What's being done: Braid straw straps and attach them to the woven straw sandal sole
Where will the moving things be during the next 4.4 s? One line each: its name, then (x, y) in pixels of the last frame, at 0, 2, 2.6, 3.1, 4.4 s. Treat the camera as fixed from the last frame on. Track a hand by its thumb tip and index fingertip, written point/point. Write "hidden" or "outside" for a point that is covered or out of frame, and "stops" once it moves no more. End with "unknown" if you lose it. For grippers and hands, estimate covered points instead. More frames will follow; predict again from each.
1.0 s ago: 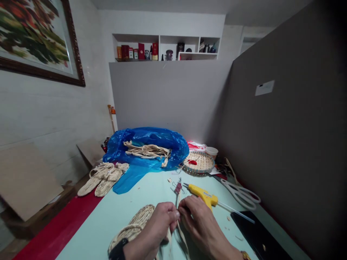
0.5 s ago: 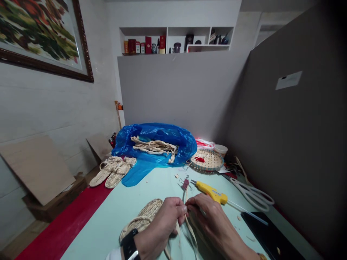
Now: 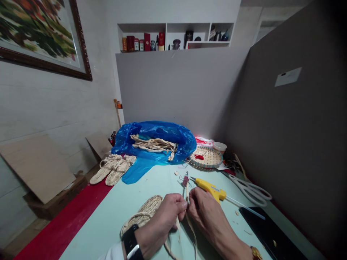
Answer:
left hand: (189, 197)/(189, 209) (194, 195)/(192, 207) (194, 201)/(190, 215) (190, 209)/(184, 214) (188, 205)/(188, 217)
right hand: (191, 198)/(191, 206) (187, 203)/(189, 211) (191, 208)/(191, 217) (196, 208)/(197, 219) (194, 209)/(200, 224)

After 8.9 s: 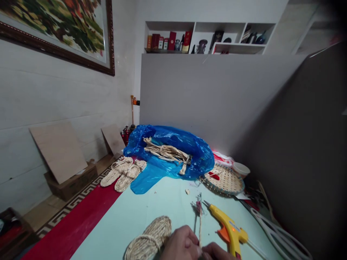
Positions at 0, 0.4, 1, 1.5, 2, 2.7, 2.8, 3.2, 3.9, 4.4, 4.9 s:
partly braided straw strand with loose ends: (200, 242) (199, 247) (201, 246) (202, 247) (200, 245) (203, 245) (203, 247) (200, 248) (204, 249) stops
left hand: (203, 254)/(197, 248) (205, 247)/(197, 257) (207, 245)/(200, 256) (206, 257)/outside outside (211, 250)/(203, 259) (210, 251)/(202, 259) (201, 259)/outside (206, 255)/outside (204, 252)/outside outside

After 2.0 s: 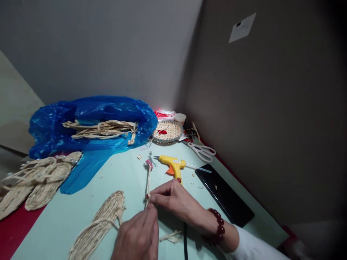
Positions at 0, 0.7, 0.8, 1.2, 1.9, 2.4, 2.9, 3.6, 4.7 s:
left hand: (155, 219)/(161, 221) (155, 193)/(153, 202) (155, 194)/(153, 202) (152, 202)/(146, 213) (152, 199)/(152, 208) (150, 199)/(151, 214) (156, 220)/(160, 233) (154, 195)/(152, 202) unknown
right hand: (152, 200)/(155, 211) (147, 201)/(147, 215) (147, 202)/(146, 216) (162, 206)/(161, 215) (152, 195)/(153, 200) (148, 197)/(153, 209) (149, 200)/(153, 213) (148, 202)/(147, 213) (148, 226)/(150, 229)

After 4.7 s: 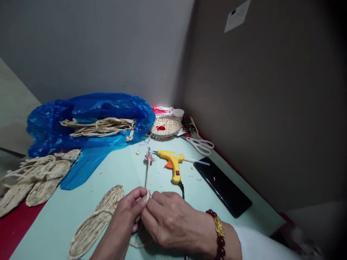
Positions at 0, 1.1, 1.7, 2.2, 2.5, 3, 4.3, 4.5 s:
partly braided straw strand with loose ends: (149, 189) (146, 195) (145, 191) (151, 189) (152, 189) (154, 185) (158, 202) (158, 202)
short braided straw strap: (100, 212) (100, 212) (100, 212) (100, 212) (100, 212) (99, 219) (114, 204) (127, 191)
long braided straw strap: (138, 246) (138, 246) (138, 246) (138, 246) (138, 246) (138, 246) (143, 205) (151, 181)
right hand: (146, 216)/(148, 219) (146, 192)/(152, 198) (140, 193)/(153, 196) (154, 188)/(159, 199) (157, 189)/(162, 199) (158, 182)/(161, 187) (136, 184)/(144, 190) (155, 160)/(158, 168)

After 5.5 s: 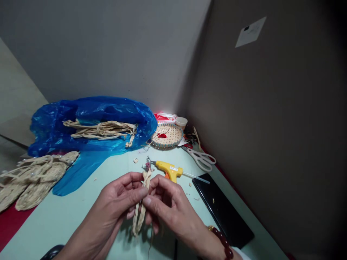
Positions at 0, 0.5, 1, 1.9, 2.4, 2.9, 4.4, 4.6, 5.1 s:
short braided straw strap: (137, 206) (135, 198) (132, 208) (132, 207) (94, 208) (97, 206) (97, 212) stops
long braided straw strap: (144, 207) (142, 201) (138, 211) (144, 212) (164, 196) (170, 193) stops
left hand: (153, 191)/(148, 178) (150, 184)/(143, 180) (152, 189)/(144, 184) (135, 178)/(133, 187) (95, 182)/(95, 183) (92, 194)/(93, 194) (91, 210)/(92, 216) (89, 211)/(91, 216) (86, 213)/(89, 216)
right hand: (140, 200)/(146, 199) (131, 221)/(141, 215) (125, 241)/(136, 227) (138, 196)/(144, 211) (155, 181)/(156, 183) (105, 214)/(107, 221) (101, 215)/(98, 219) (103, 217)/(101, 221) (106, 217)/(103, 225)

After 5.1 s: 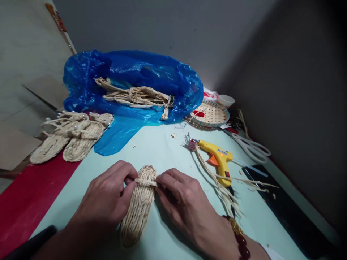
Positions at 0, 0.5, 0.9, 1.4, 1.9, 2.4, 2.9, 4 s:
woven straw sandal sole: (139, 206) (139, 206) (139, 206) (139, 206) (139, 206) (139, 206) (141, 209) (159, 187)
short braided straw strap: (146, 183) (147, 183) (150, 182) (150, 182) (152, 184) (151, 185) (150, 182) (166, 168)
left hand: (133, 178)/(136, 182) (136, 177)/(139, 181) (138, 176)/(143, 178) (138, 177)/(144, 181) (139, 179)/(146, 182) (138, 184)/(147, 187) (136, 182)/(145, 181) (161, 163)/(157, 153)
right hand: (158, 188)/(154, 194) (160, 189)/(158, 199) (162, 188)/(158, 195) (162, 190)/(161, 197) (164, 191)/(161, 194) (162, 190)/(163, 194) (164, 189)/(162, 191) (176, 169)/(175, 170)

